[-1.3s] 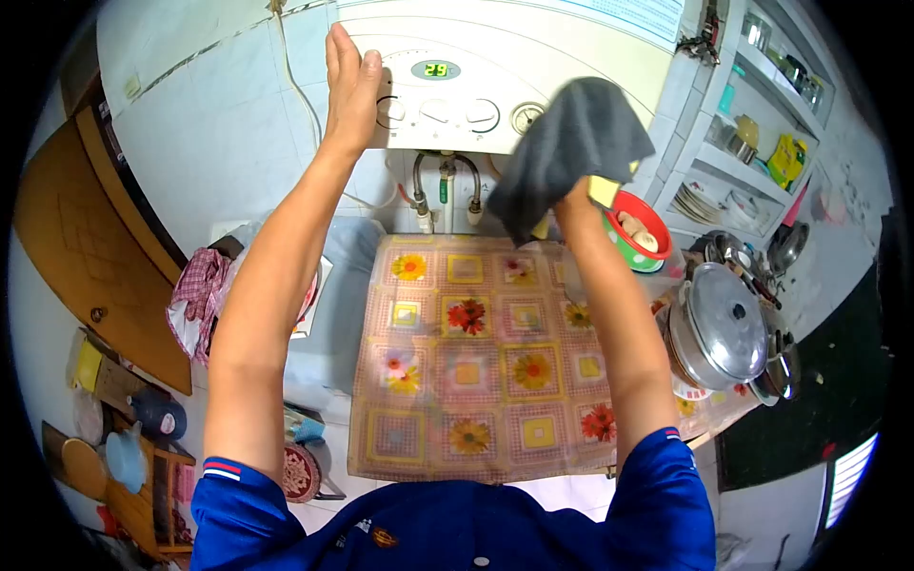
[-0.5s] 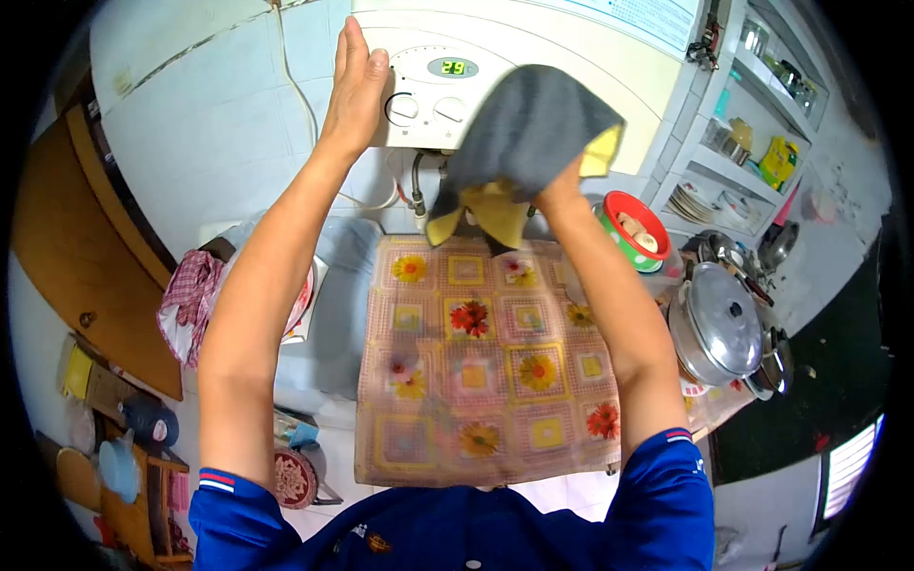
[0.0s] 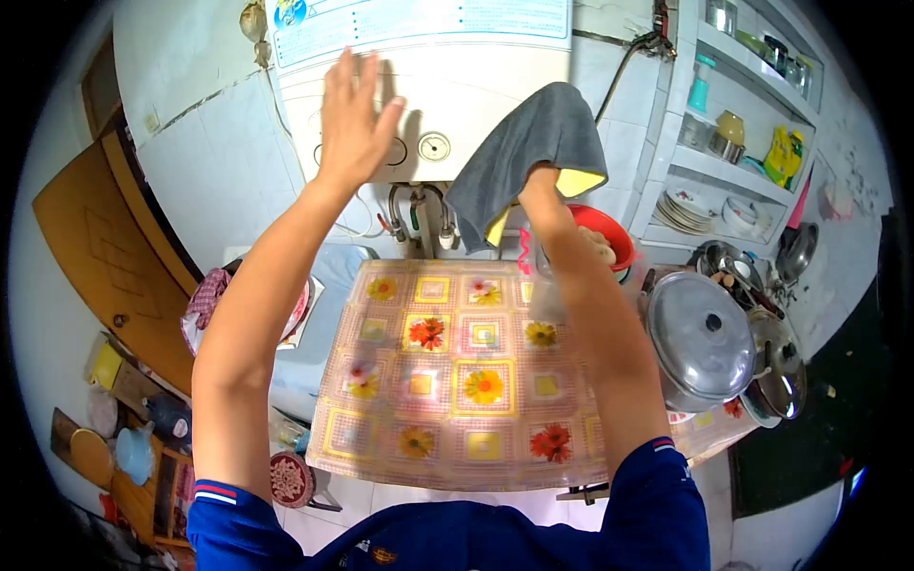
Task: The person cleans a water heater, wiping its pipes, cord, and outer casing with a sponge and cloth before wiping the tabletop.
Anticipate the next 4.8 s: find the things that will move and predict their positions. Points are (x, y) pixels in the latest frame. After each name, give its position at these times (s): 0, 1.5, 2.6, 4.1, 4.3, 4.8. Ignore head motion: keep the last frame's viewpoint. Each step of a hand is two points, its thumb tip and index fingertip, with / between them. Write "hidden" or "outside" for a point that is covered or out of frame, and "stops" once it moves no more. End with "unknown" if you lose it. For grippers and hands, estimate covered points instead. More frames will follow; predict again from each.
gray and yellow cleaning cloth: (528, 150) outside outside (544, 36) (562, 13) (555, 70)
left hand: (399, 99)/(372, 52) (489, 40)/outside (533, 41)/outside stops
right hand: (502, 143)/(522, 111) outside outside (523, 7)/outside outside (539, 40)/(544, 22)

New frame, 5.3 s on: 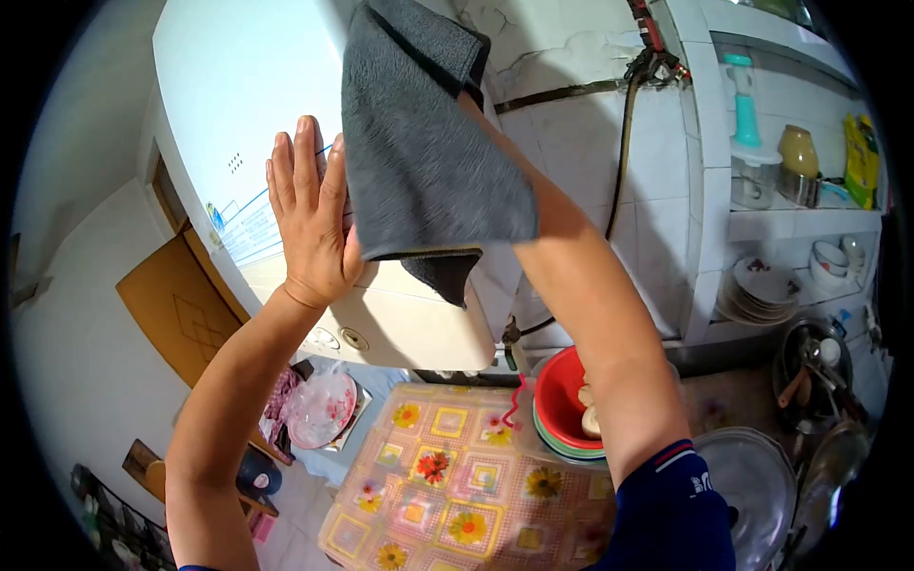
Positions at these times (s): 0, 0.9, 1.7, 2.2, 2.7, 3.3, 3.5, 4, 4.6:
gray and yellow cleaning cloth: (426, 150) (438, 171) (451, 186) (458, 171) (533, 253) (475, 284) (521, 231) (524, 316) (465, 264)
left hand: (375, 212)/(350, 136) (434, 225)/(389, 128) stops
right hand: (391, 110)/(384, 79) (434, 148)/(428, 124) (454, 156)/(447, 155) (421, 159)/(425, 121) (495, 215)/(509, 177) (442, 243)/(448, 214) (474, 191)/(482, 183) (482, 283)/(492, 266) (391, 238)/(395, 174)

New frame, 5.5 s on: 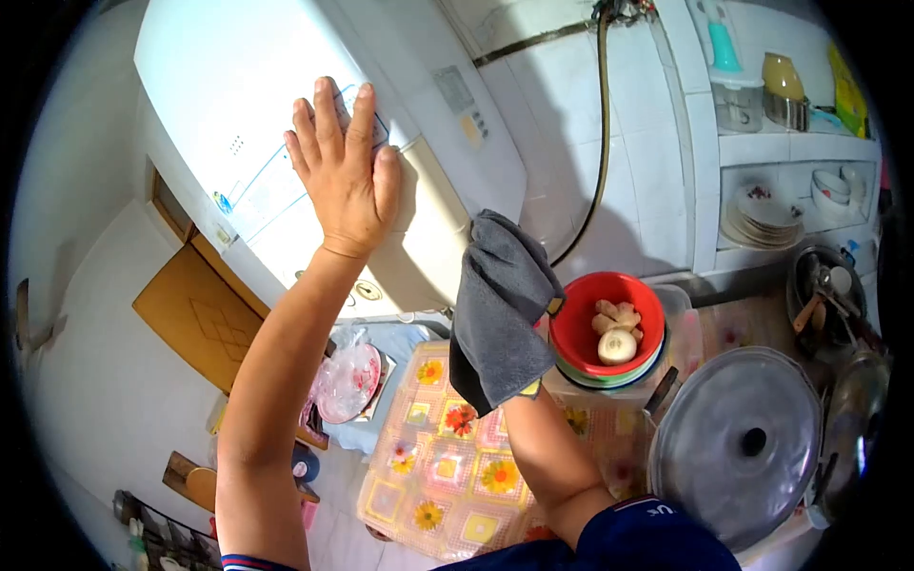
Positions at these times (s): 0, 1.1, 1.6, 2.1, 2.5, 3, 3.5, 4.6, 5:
gray and yellow cleaning cloth: (503, 307) (452, 148) outside (436, 106) outside (442, 117) (500, 321) (430, 93) (396, 1)
left hand: (384, 151)/(370, 89) (389, 154)/(371, 93) (387, 156)/(369, 93) (399, 150)/(354, 89) (386, 157)/(367, 95) (391, 152)/(354, 95) (382, 156)/(355, 105) stops
right hand: (479, 263)/(492, 234) (402, 105)/(402, 58) outside (377, 73)/(373, 39) outside (380, 64)/(375, 38) (496, 259)/(481, 255) (365, 65)/(364, 42) outside

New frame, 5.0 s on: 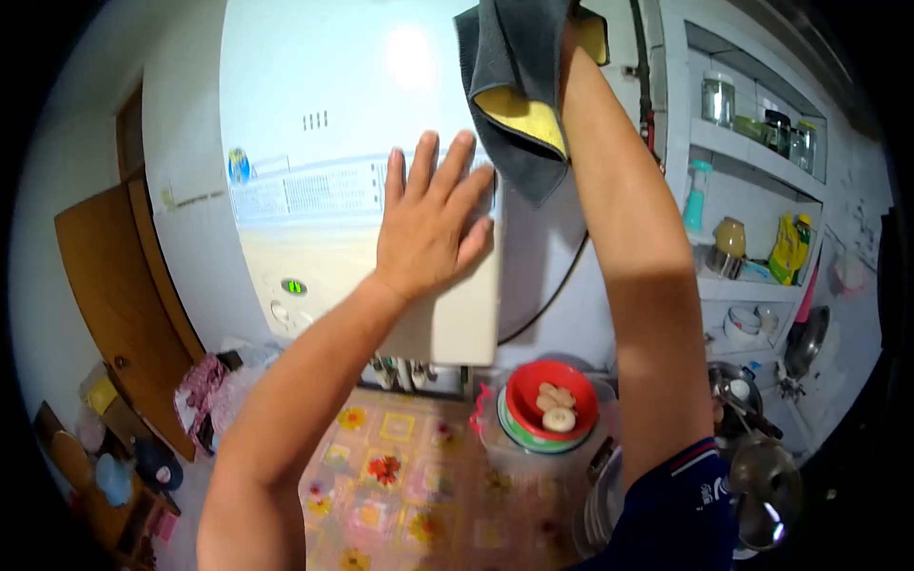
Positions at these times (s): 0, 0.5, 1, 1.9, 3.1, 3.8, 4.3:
gray and yellow cleaning cloth: (517, 89) (502, 354) (534, 115) (505, 339) (509, 308) (499, 316) (525, 248)
right hand: (482, 23)/(490, 17) (475, 311)/(482, 300) (493, 76)/(501, 68) (482, 284)/(487, 267) (479, 243)/(485, 220) (472, 260)/(480, 233) (490, 196)/(498, 184)

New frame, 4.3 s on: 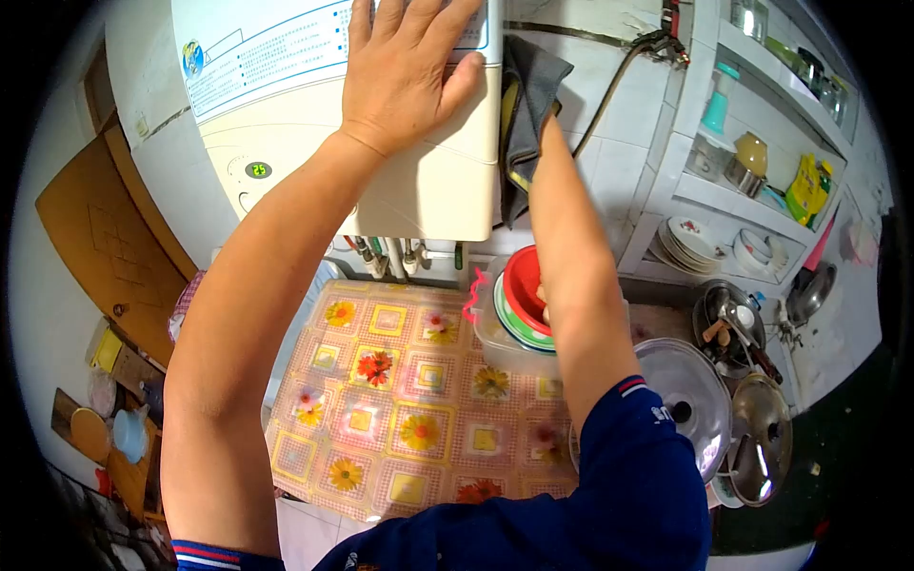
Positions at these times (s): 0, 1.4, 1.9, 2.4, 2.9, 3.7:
gray and yellow cleaning cloth: (527, 117) hidden (455, 368) (424, 317) (294, 377) (348, 425)

